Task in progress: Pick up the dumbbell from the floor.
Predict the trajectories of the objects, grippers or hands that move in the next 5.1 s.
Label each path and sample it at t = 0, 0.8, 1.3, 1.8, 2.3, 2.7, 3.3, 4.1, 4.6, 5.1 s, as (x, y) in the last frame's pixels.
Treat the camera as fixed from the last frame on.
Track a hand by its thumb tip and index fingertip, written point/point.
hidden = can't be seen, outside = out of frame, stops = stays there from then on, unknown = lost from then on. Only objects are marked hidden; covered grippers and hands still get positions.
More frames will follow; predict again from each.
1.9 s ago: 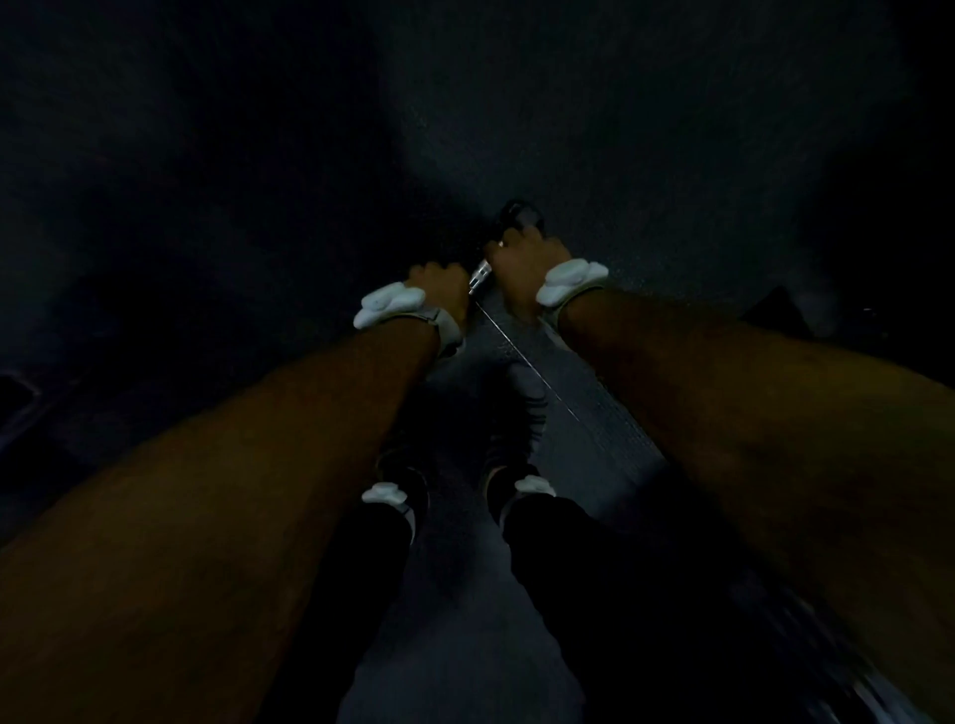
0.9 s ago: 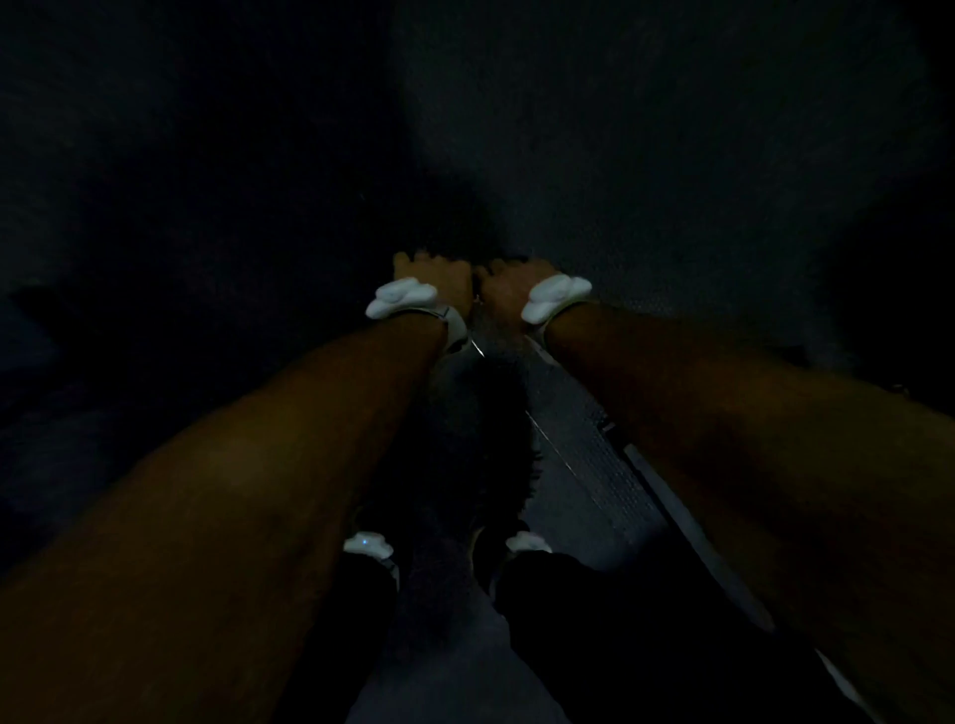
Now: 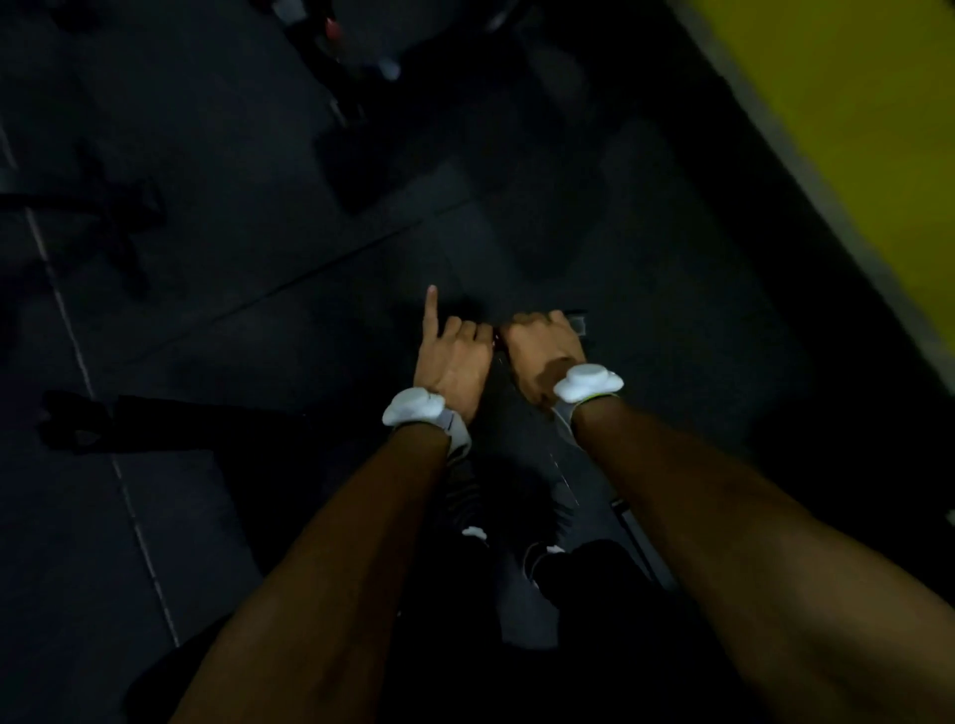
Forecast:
small black hex dumbbell: (498, 334) (415, 451) outside outside outside outside hidden hidden hidden hidden
left hand: (477, 360)/(476, 335) (393, 482)/(391, 478) outside outside outside outside unknown
right hand: (512, 358)/(503, 343) (446, 464)/(436, 453) outside outside outside outside unknown

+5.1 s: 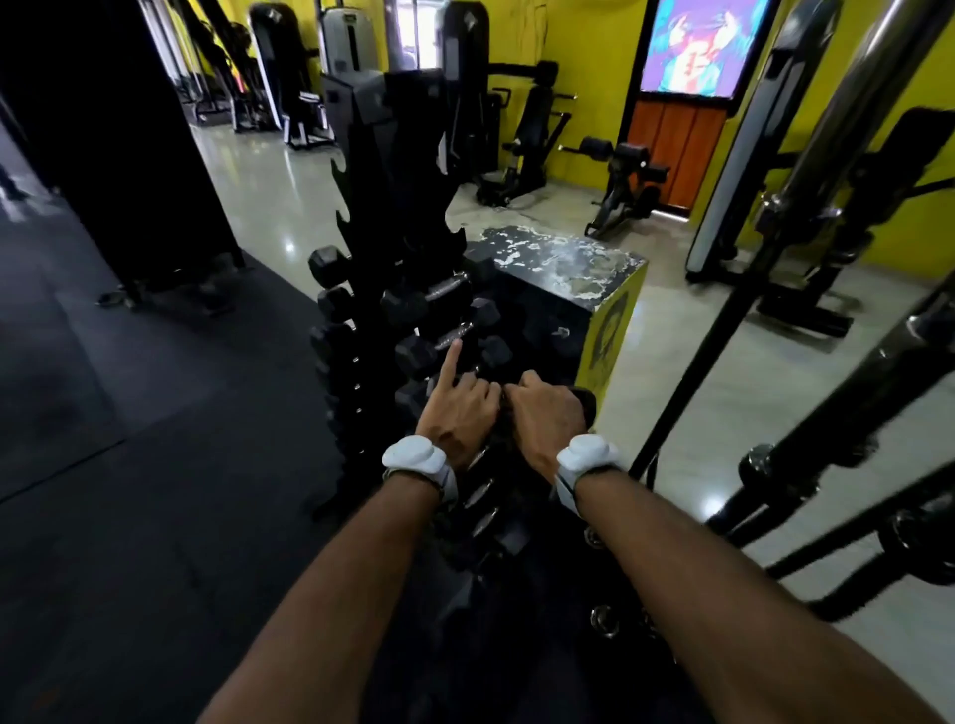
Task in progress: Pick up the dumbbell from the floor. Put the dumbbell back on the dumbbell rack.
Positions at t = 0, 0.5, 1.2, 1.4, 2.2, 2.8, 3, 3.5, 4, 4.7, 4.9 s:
small black hex dumbbell: (504, 399) (482, 327) (454, 271) (445, 266) (436, 263) (431, 270) (431, 276) (432, 270) (437, 265) (449, 260) (449, 260)
left hand: (478, 406)/(472, 404) (442, 318)/(442, 309) (430, 249)/(430, 238) (426, 257)/(424, 241) (422, 241)/(426, 231) (426, 244)/(429, 238) (424, 250)/(425, 249) (423, 247)/(424, 250) (425, 247)/(423, 218) (505, 242)/(507, 238) (549, 287)/(550, 283)
right hand: (509, 419)/(514, 417) (477, 329)/(476, 324) (459, 247)/(453, 246) (456, 239)/(447, 234) (451, 233)/(450, 237) (445, 224)/(435, 222) (442, 231)/(437, 232) (448, 228)/(436, 227) (453, 249)/(433, 214) (520, 287)/(519, 283) (566, 319)/(563, 313)

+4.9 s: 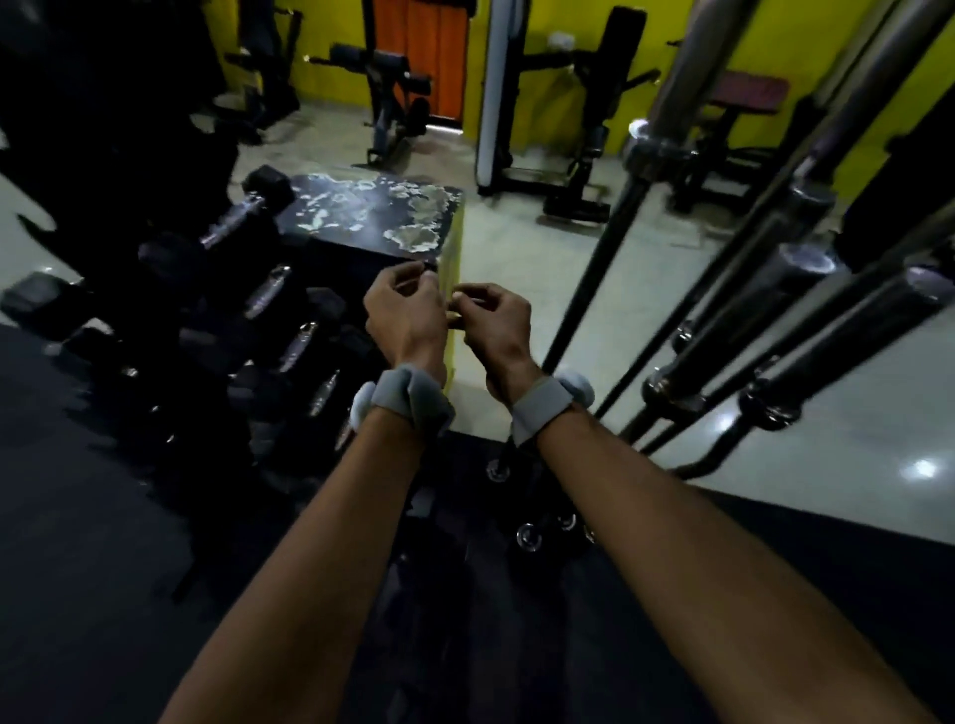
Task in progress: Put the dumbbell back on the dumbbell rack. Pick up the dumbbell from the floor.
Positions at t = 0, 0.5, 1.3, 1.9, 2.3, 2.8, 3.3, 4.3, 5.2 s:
left hand: (431, 272)/(429, 267) (822, 500)/(811, 497) outside outside outside (908, 306)/(893, 316) (828, 240)/(819, 250) (769, 206)/(764, 212) (707, 299)/(701, 304)
right hand: (457, 303)/(452, 297) (830, 520)/(830, 520) outside outside outside (931, 316)/(921, 319) (851, 258)/(846, 261) (777, 212)/(775, 215) (714, 295)/(716, 301)

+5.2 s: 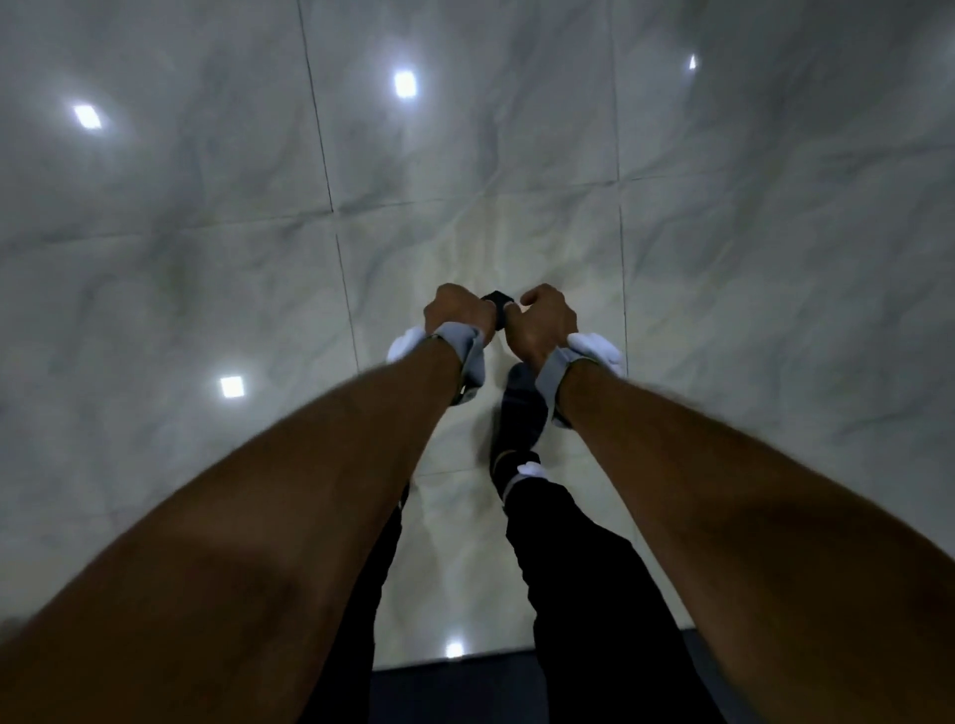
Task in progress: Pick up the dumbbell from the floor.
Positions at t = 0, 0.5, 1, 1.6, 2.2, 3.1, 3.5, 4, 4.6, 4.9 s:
small black hex dumbbell: (497, 315) (497, 321) (477, 336) (179, 387) hidden hidden hidden hidden hidden hidden
left hand: (490, 303)/(474, 314) (488, 286)/(488, 306) (471, 295)/(467, 326) outside unknown

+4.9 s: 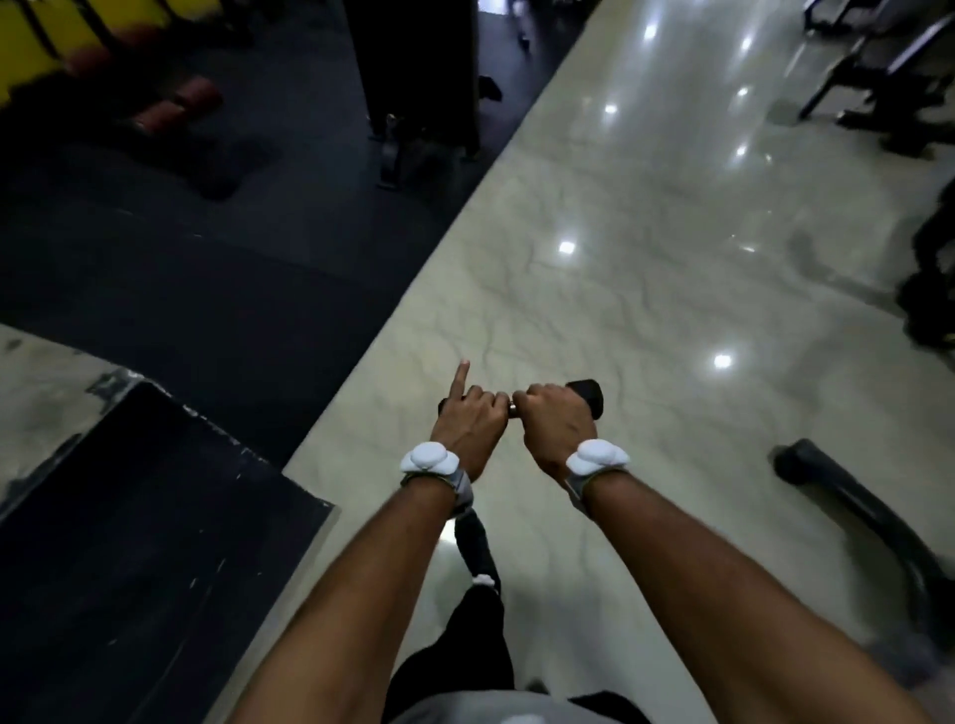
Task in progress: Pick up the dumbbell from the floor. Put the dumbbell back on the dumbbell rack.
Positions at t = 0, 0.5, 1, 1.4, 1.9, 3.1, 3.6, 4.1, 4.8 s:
small black hex dumbbell: (513, 408) (440, 229) (328, 182) (249, 138) (167, 116) outside outside outside outside
left hand: (486, 410)/(489, 413) (419, 250)/(425, 247) (321, 201)/(324, 209) (246, 154)/(247, 159) (173, 135)/(177, 143) outside outside outside outside
right hand: (543, 430)/(530, 429) (453, 241)/(452, 245) (341, 190)/(337, 196) (263, 149)/(262, 154) (187, 125)/(189, 131) outside outside outside outside

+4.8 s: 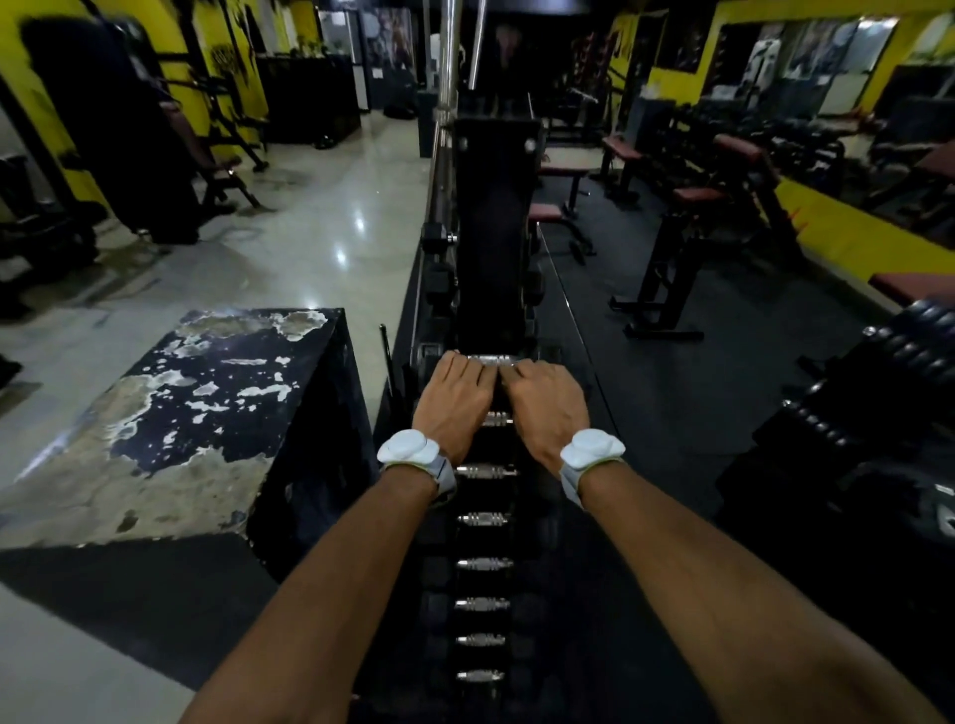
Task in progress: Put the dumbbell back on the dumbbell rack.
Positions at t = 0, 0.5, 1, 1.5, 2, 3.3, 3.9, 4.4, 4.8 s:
small black hex dumbbell: (498, 378) (497, 302) (494, 291) (487, 294) (484, 294) (484, 292) hidden hidden hidden
left hand: (476, 397)/(483, 371) (476, 313)/(485, 294) (474, 306)/(481, 294) (469, 310)/(475, 301) (467, 308)/(470, 299) (565, 322)/(571, 311) outside unknown
right hand: (519, 401)/(509, 379) (520, 324)/(509, 302) (516, 312)/(504, 296) (507, 315)/(499, 304) (502, 319)/(495, 304) (608, 342)/(606, 330) outside unknown

